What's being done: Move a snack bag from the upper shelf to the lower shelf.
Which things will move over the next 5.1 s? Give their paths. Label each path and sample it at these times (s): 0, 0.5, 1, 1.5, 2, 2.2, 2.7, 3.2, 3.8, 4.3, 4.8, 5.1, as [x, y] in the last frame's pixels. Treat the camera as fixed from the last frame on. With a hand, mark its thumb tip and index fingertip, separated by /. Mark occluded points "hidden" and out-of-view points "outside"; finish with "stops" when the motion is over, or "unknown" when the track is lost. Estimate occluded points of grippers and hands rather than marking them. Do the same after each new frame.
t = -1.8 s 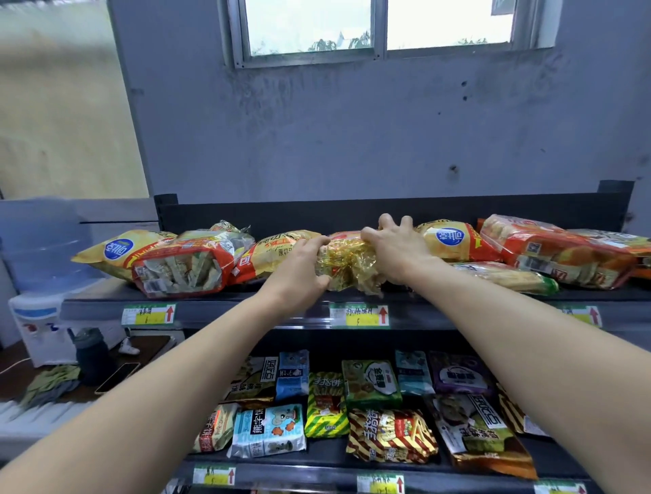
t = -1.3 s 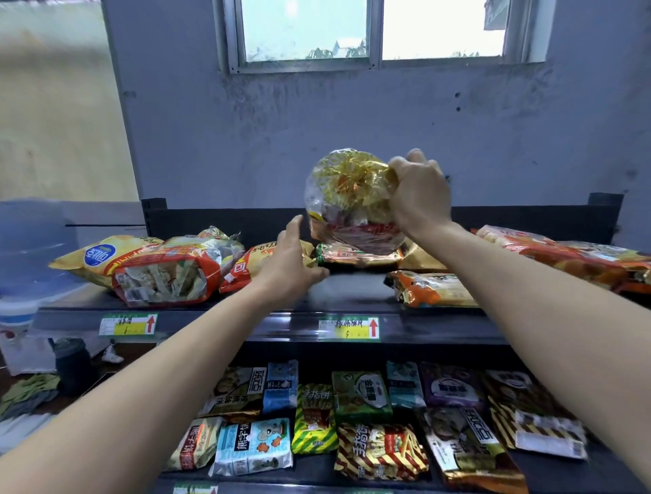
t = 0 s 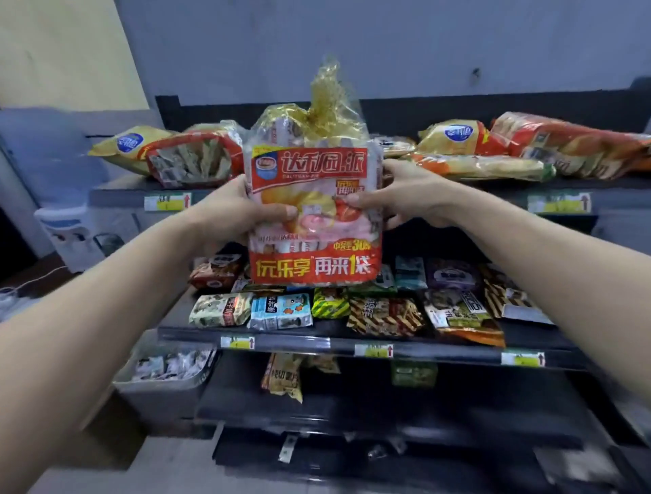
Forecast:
red and pink pie bag with gold top: [314, 199] [346, 284] [375, 286] [381, 274] [384, 268] [388, 264] [398, 255] [399, 249] [396, 246] [385, 241] [378, 241] [379, 241]
green snack pack: [375, 278] [375, 278] [375, 278] [375, 278] [375, 278] [375, 278] [375, 278] [375, 278] [375, 278] [367, 279] [339, 268] [330, 261]
left hand: [299, 213]/[294, 194] [328, 301]/[324, 269] [359, 303]/[346, 281] [364, 283]/[355, 266] [367, 274]/[356, 264] [369, 268]/[362, 258] [378, 273]/[369, 265] [380, 276]/[375, 257] [371, 265]/[367, 248] [356, 257]/[351, 241] [309, 258]/[306, 251] [367, 271]/[379, 270]
right hand: [344, 201]/[347, 186] [380, 290]/[379, 272] [406, 288]/[410, 266] [407, 270]/[412, 254] [402, 278]/[407, 269] [402, 289]/[407, 281] [407, 276]/[413, 265] [407, 269]/[419, 260] [399, 268]/[415, 255] [392, 260]/[405, 247] [381, 257]/[397, 250] [383, 257]/[398, 250]

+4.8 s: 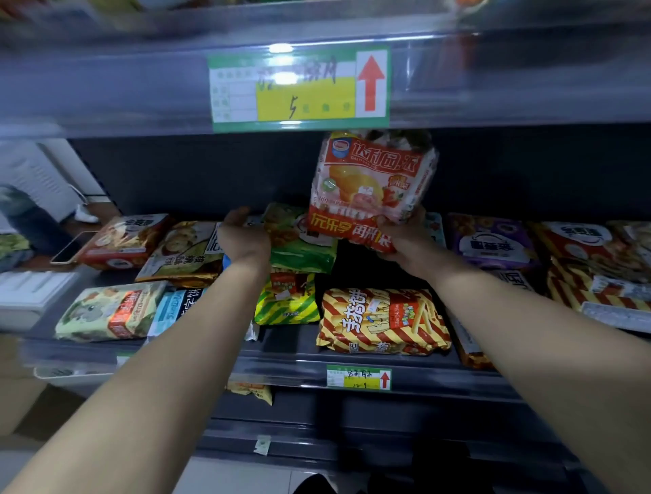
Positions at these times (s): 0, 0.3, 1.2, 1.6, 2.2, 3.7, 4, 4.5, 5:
red and pink pie bag with gold top: [369, 187] [373, 187] [377, 193] [389, 195] [350, 201] [364, 204] [377, 217] stops
green snack pack: [298, 239] [281, 228] [281, 228] [281, 228] [251, 234] [237, 239] stops
left hand: [250, 221]/[247, 207] [349, 242]/[369, 239] [357, 217]/[334, 199] [324, 224]/[330, 224] [307, 221]/[306, 220] [335, 231]/[347, 226] [331, 245]/[346, 240] [334, 235]/[376, 216] unknown
right hand: [375, 214]/[401, 202] [378, 214]/[403, 201] [380, 218]/[407, 205] [405, 213]/[432, 195] [371, 216]/[396, 199] [375, 220]/[380, 226] [358, 249]/[364, 233] [353, 241]/[355, 208] unknown

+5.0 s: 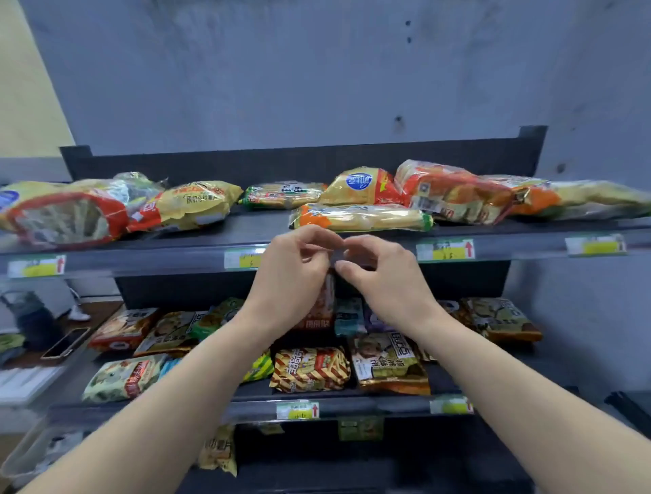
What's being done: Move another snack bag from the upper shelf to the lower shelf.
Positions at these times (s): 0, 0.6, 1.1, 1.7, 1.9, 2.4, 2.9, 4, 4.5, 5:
orange pie bag: [451, 194] [446, 191] [440, 196] [444, 163] [453, 138] [447, 151] [403, 270] [308, 303] [305, 305] [308, 311]
left hand: [325, 250]/[352, 245] [433, 169]/[431, 163] [433, 173]/[426, 183] [425, 172]/[419, 162] [424, 167]/[417, 140] [429, 204]/[395, 176] [387, 347]/[360, 298] [275, 331]/[272, 316] [280, 315]/[275, 310] [282, 319]/[275, 315]
right hand: [334, 259]/[335, 239] [490, 170]/[504, 165] [474, 163]/[479, 183] [488, 177]/[484, 180] [488, 171]/[487, 174] [488, 193]/[495, 191] [470, 359]/[453, 312] [318, 340]/[327, 328] [319, 323]/[325, 320] [323, 329]/[330, 331]

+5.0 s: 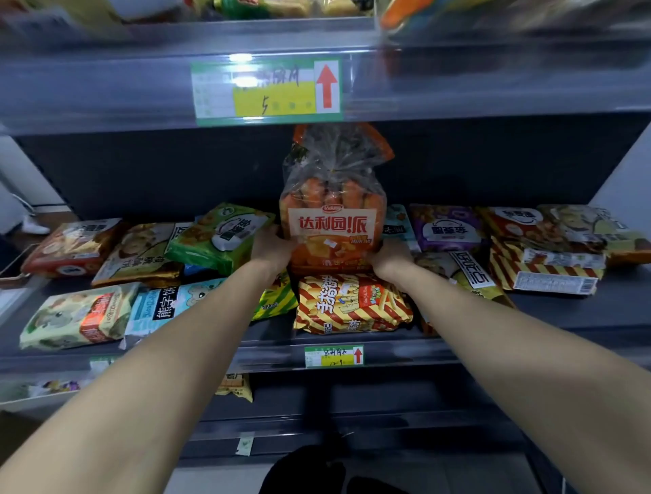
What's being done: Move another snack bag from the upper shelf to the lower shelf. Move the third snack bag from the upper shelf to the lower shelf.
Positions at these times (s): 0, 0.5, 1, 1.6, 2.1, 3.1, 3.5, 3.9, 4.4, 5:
orange pie bag: [333, 222] [330, 222] [324, 232] stops
green and yellow pie bag with red base: outside outside outside outside outside outside outside outside outside [277, 269]
left hand: [304, 235]/[292, 229] [305, 241]/[292, 239] [346, 259]/[324, 244] [395, 199]/[370, 167] unknown
right hand: [364, 248]/[371, 250] [373, 240]/[376, 248] [394, 263]/[397, 242] [462, 232]/[440, 164] unknown

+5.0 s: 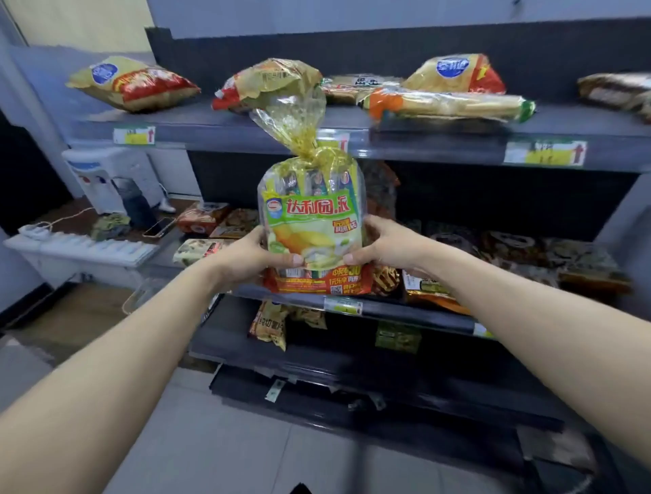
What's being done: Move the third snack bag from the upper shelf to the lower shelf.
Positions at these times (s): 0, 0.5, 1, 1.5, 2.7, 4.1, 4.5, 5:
green and yellow pie bag with red base: [312, 224] [337, 222] [334, 225] [358, 229] [342, 227] [349, 231] [359, 242] [354, 242]
red and yellow striped finger biscuit bag: [384, 280] [384, 280] [384, 280] [384, 280] [389, 283] [404, 279] [410, 279] [410, 279]
left hand: [306, 261]/[290, 235] [325, 259]/[310, 234] [324, 241]/[311, 233] [354, 248]/[342, 238] [339, 243]/[327, 227] [337, 249]/[326, 238] [355, 258]/[337, 251] [338, 254]/[329, 242]
right hand: [340, 262]/[346, 224] [358, 258]/[371, 227] [342, 247]/[345, 242] [365, 256]/[369, 242] [345, 267]/[351, 258] [382, 264]/[374, 259] [375, 263]/[385, 256] [368, 254]/[381, 248]

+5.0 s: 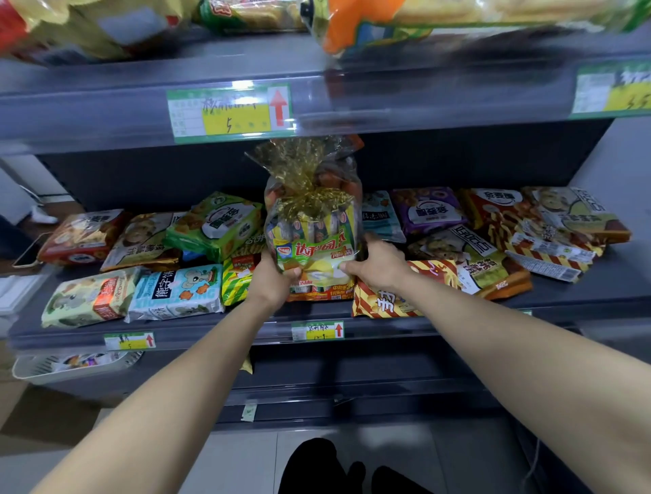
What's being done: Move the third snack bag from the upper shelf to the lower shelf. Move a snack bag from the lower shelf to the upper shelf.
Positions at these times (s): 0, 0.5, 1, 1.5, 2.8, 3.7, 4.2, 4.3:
red and yellow striped finger biscuit bag: [403, 289] [403, 289] [413, 291] [407, 288] outside outside outside outside
left hand: [298, 267]/[281, 250] [296, 265]/[266, 258] [377, 305]/[369, 309] [388, 300]/[374, 295] outside outside outside outside
right hand: [339, 262]/[353, 248] [360, 243]/[369, 232] [421, 273]/[424, 247] [415, 286]/[418, 255] outside outside outside outside

